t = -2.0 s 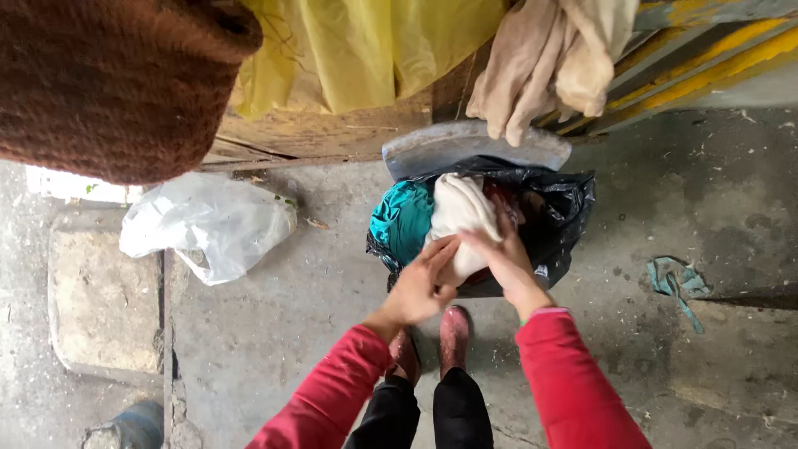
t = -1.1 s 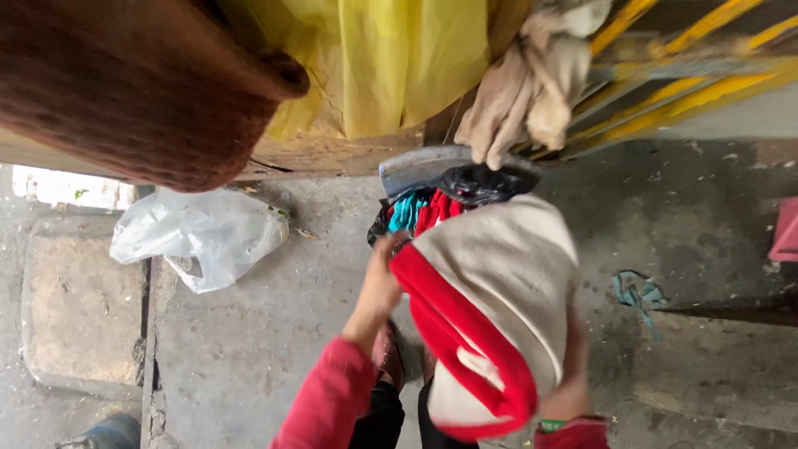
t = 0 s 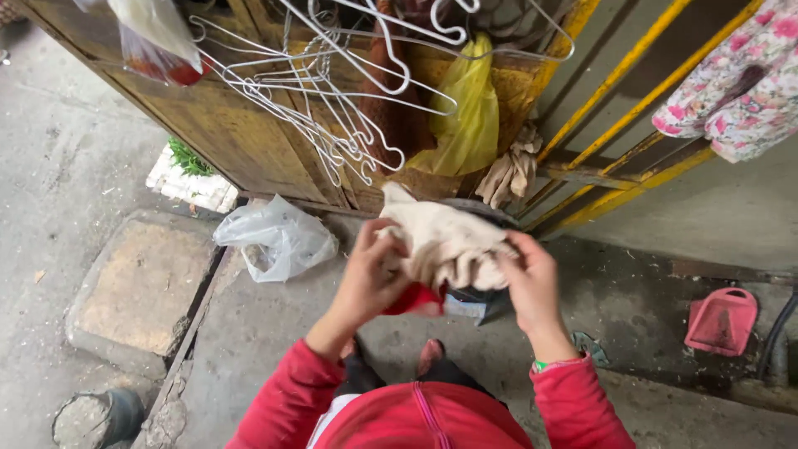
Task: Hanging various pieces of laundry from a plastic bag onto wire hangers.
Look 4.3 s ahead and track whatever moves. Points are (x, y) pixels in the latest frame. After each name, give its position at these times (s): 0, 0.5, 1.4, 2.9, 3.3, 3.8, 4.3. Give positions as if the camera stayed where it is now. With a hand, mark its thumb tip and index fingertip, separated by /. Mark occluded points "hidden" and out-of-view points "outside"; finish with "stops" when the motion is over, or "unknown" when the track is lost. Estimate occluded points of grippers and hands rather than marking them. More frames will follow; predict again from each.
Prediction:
cream pants with red stripes: (439, 249) (369, 277) (382, 286) (402, 286) (418, 277) (423, 285) (421, 271)
left hand: (407, 276)/(402, 253) (355, 290)/(366, 262) (357, 264)/(367, 240) (412, 252)/(405, 228) (419, 276)/(405, 245) (422, 299)/(427, 267) (409, 280)/(414, 256)
right hand: (485, 268)/(481, 246) (380, 278)/(393, 231) (413, 286)/(410, 267) (409, 293)/(413, 271) (457, 279)/(461, 268) (460, 282)/(462, 265) (431, 283)/(454, 263)

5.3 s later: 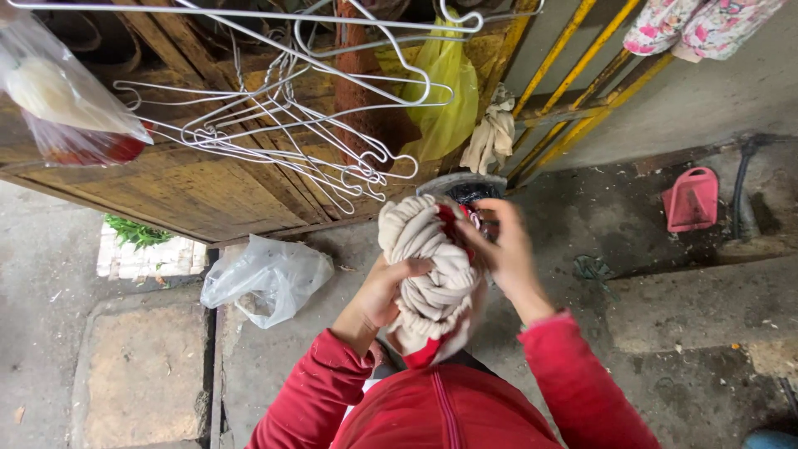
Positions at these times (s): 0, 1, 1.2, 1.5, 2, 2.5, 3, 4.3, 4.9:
cream pants with red stripes: (430, 274) (416, 259) (419, 263) (466, 265) (439, 269) (428, 296) (436, 275) (426, 272) (412, 272)
left hand: (426, 268)/(437, 234) (427, 255)/(437, 253) (427, 270)/(415, 232) (357, 255)/(355, 245) (439, 274)/(431, 234) (412, 266)/(398, 248) (420, 267)/(414, 245) (412, 261)/(401, 247) (402, 262)/(389, 238)
right hand: (460, 225)/(467, 212) (442, 302)/(454, 237) (455, 260)/(443, 248) (526, 234)/(518, 222) (462, 255)/(456, 227) (448, 269)/(457, 265) (455, 257)/(458, 245) (440, 271)/(433, 261) (426, 273)/(423, 259)

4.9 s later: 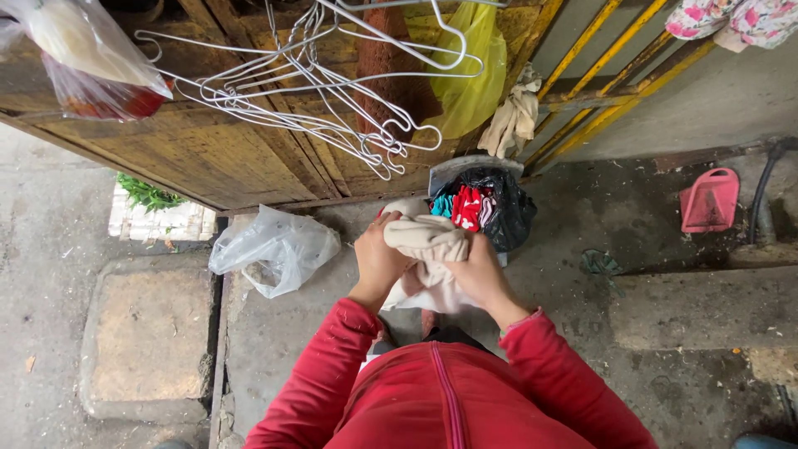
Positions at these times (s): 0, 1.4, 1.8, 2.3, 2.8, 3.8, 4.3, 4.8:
cream pants with red stripes: (426, 256) (439, 251) (454, 252) (427, 244) (516, 227) (397, 257) (423, 231) (438, 265)
left hand: (417, 245)/(406, 220) (428, 232)/(417, 210) (439, 257)/(441, 239) (430, 220)/(433, 212) (330, 220)/(320, 219) (380, 259)/(399, 258) (376, 257)/(404, 247) (416, 265)/(415, 246)
right hand: (441, 257)/(439, 244) (451, 253)/(453, 243) (459, 234)/(465, 203) (445, 242)/(457, 223) outside/(764, 190) (417, 235)/(416, 210) (454, 242)/(452, 218) (460, 273)/(452, 263)

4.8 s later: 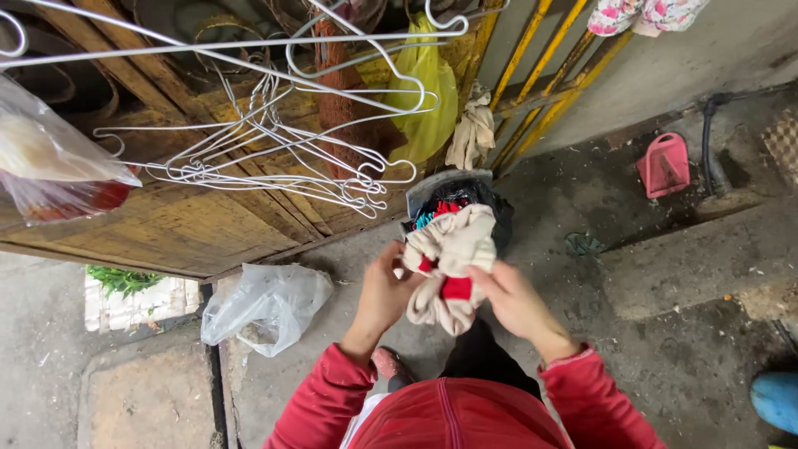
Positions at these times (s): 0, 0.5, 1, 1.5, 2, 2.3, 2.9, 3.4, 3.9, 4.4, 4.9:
cream pants with red stripes: (449, 268) (475, 234) (496, 210) (496, 235) (473, 229) (480, 207) (513, 191) (568, 163) (538, 109) (518, 81) (478, 84)
grey wire hanger: (405, 19) (405, 19) (408, 49) outside (470, 60) (549, 145) (552, 147) (607, 128) (547, 38) outside outside
left hand: (429, 273)/(423, 256) (436, 213)/(433, 196) (474, 187)/(463, 165) (478, 188)/(474, 172) (466, 183)/(462, 168) (480, 153)/(475, 139) (492, 103)/(480, 86) (538, 103)/(534, 88) (495, 59)/(472, 51) (438, 21)/(429, 28) (400, 31)/(386, 37)
right hand: (472, 272)/(461, 264) (521, 161)/(503, 137) outside outside (564, 48)/(549, 52) (587, 132)/(580, 99) (589, 151)/(573, 141) (597, 119)/(581, 114) (646, 46)/(647, 6) outside outside

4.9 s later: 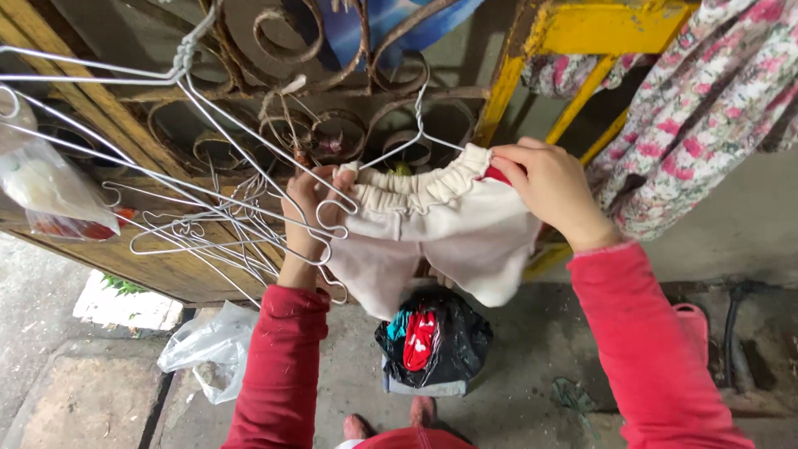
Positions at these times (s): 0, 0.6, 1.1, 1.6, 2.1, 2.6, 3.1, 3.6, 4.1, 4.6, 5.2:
cream pants with red stripes: (430, 224) (413, 199) stops
grey wire hanger: (418, 147) hidden hidden hidden hidden (414, 131) (414, 131) hidden hidden hidden hidden
red garment with white pattern: (419, 340) (419, 340) (419, 325) (417, 311) (434, 372) (405, 430) outside (177, 448) outside (254, 410) (294, 405)
left hand: (347, 174)/(341, 172) (414, 293)/(410, 255) (394, 369)/(393, 360) (387, 353)/(389, 355) (417, 382)/(409, 349) (344, 405)/(311, 381) (288, 385)/(307, 376) (279, 398)/(282, 386) (292, 384)/(288, 352) (319, 377)/(305, 347) (327, 351)/(323, 317)
right hand: (496, 161)/(495, 156) (480, 270)/(489, 259) (403, 348)/(418, 357) (410, 339)/(410, 348) (470, 397)/(455, 395) (411, 368)/(403, 341) (293, 430)/(305, 397) (292, 371)/(297, 366) (327, 352)/(324, 356) (382, 345)/(368, 315) (373, 364)/(371, 341)

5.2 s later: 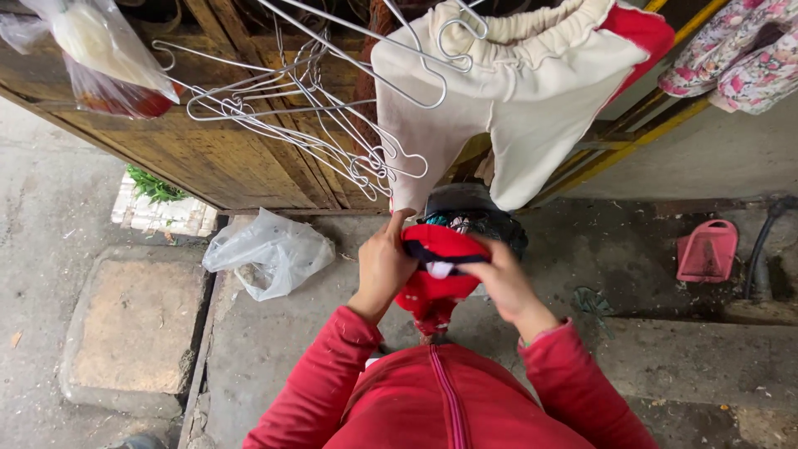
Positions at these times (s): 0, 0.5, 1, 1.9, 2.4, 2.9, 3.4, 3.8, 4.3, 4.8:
red garment with white pattern: (436, 272) (436, 270) (443, 269) (429, 278) (442, 271) (445, 279) (433, 270) (437, 247) (449, 248) (459, 263)
left hand: (416, 248)/(413, 214) (418, 257)/(415, 232) (455, 277)/(438, 244) (417, 264)/(420, 242) (450, 286)/(429, 250) (431, 264)/(433, 246) (433, 257)/(425, 223) (384, 224)/(391, 223) (431, 223)/(442, 213) (405, 207)/(414, 214)
right hand: (460, 264)/(456, 243) (453, 270)/(452, 247) (466, 251)/(464, 234) (442, 284)/(439, 254) (463, 260)/(459, 236) (454, 293)/(443, 263) (471, 218)/(462, 222) (580, 226)/(583, 215) (496, 257)/(503, 226) (518, 228)/(512, 228)

